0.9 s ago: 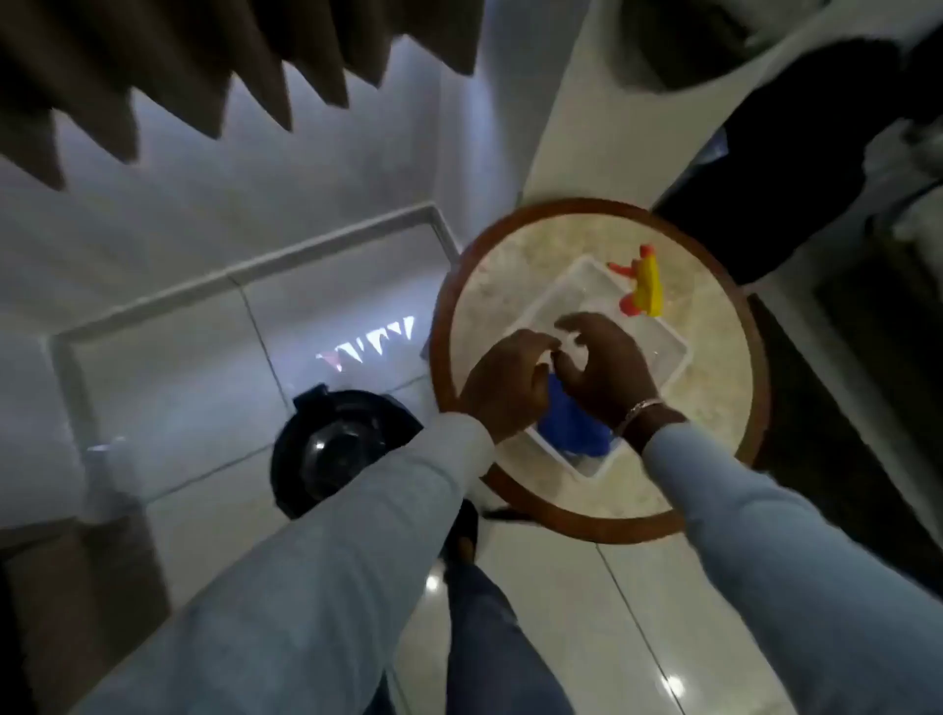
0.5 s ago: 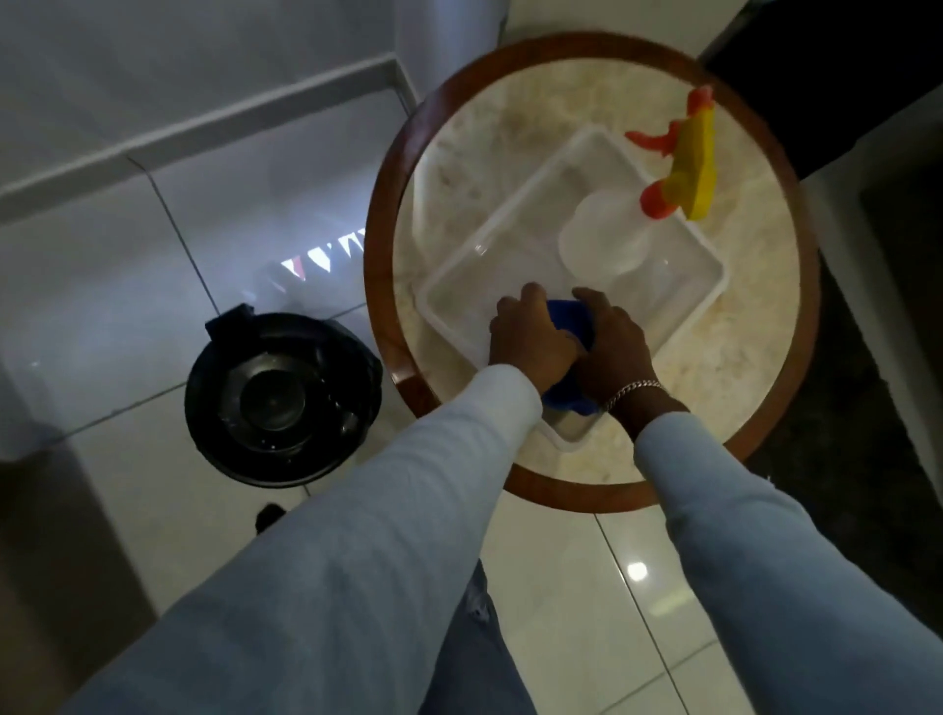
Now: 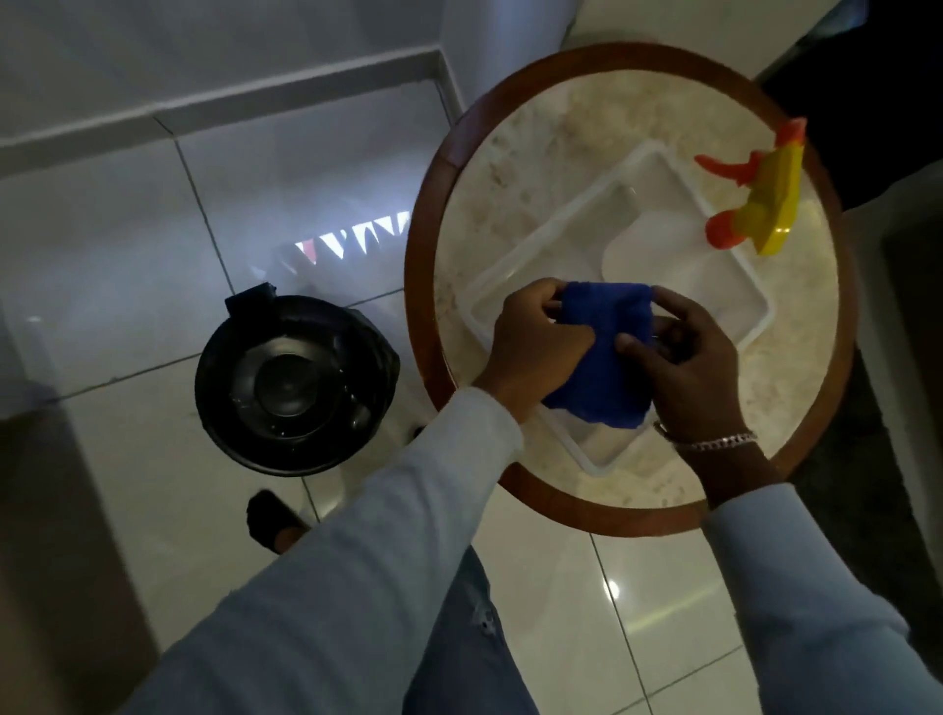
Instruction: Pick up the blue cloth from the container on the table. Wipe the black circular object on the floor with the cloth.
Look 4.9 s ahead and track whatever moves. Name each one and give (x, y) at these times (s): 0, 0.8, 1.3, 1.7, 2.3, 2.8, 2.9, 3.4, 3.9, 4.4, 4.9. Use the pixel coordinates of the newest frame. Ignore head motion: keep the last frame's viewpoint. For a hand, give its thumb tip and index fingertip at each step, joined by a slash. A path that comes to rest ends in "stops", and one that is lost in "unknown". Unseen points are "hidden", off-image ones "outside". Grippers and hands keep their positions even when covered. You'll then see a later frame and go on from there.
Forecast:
blue cloth: (604, 351) (291, 355) (264, 365) (299, 392) (307, 397) (314, 377) (315, 376) (298, 425) (305, 362) (319, 385) (232, 389)
left hand: (581, 332)/(588, 301) (276, 421)/(208, 358) (288, 443)/(229, 354) (284, 445)/(230, 355) (279, 448)/(229, 358) (271, 458)/(229, 363) (270, 458)/(228, 362) (270, 456)/(228, 362) (272, 456)/(227, 361) (272, 455)/(208, 365) (270, 452)/(207, 367)
right hand: (621, 336)/(645, 293) (296, 351)/(309, 323) (265, 387)/(260, 343) (291, 413)/(308, 364) (297, 403)/(333, 365) (313, 363)/(351, 333) (315, 363)/(355, 336) (271, 434)/(329, 405) (298, 357)/(333, 318) (306, 387)/(350, 353) (237, 393)/(247, 349)

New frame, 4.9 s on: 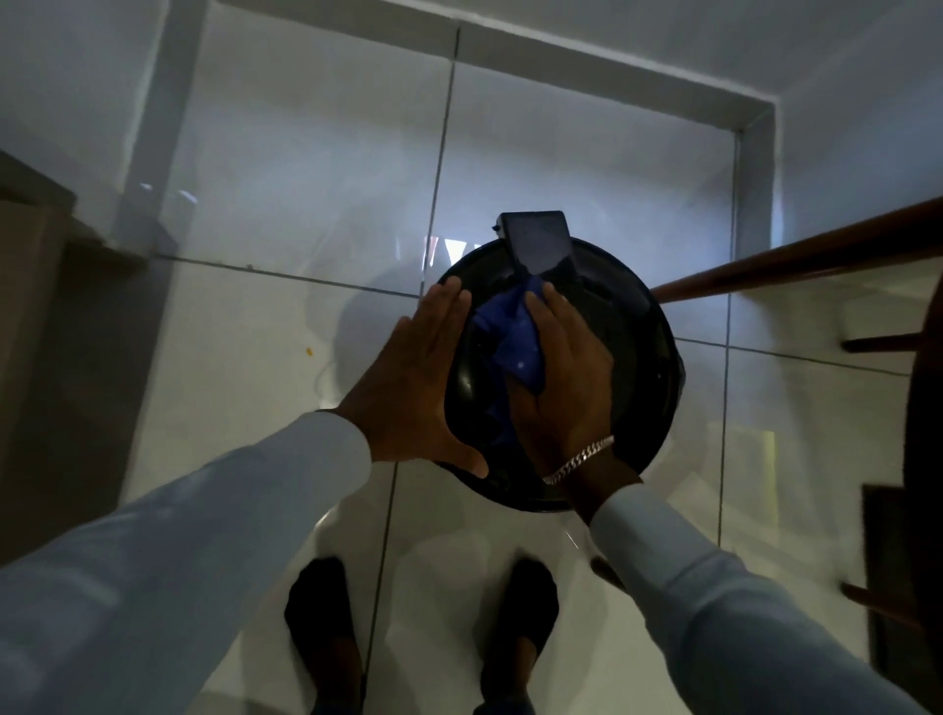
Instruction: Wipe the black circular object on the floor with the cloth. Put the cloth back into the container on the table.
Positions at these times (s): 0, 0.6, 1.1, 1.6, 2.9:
blue cloth: (513, 342) (482, 346) (497, 414) (556, 455) outside
left hand: (497, 466)/(474, 294) (464, 464)/(465, 293) (465, 461)/(466, 295) (472, 439)/(463, 313) unknown
right hand: (497, 352)/(534, 298) (462, 373)/(474, 312) (478, 471)/(460, 420) (525, 514)/(559, 427) outside

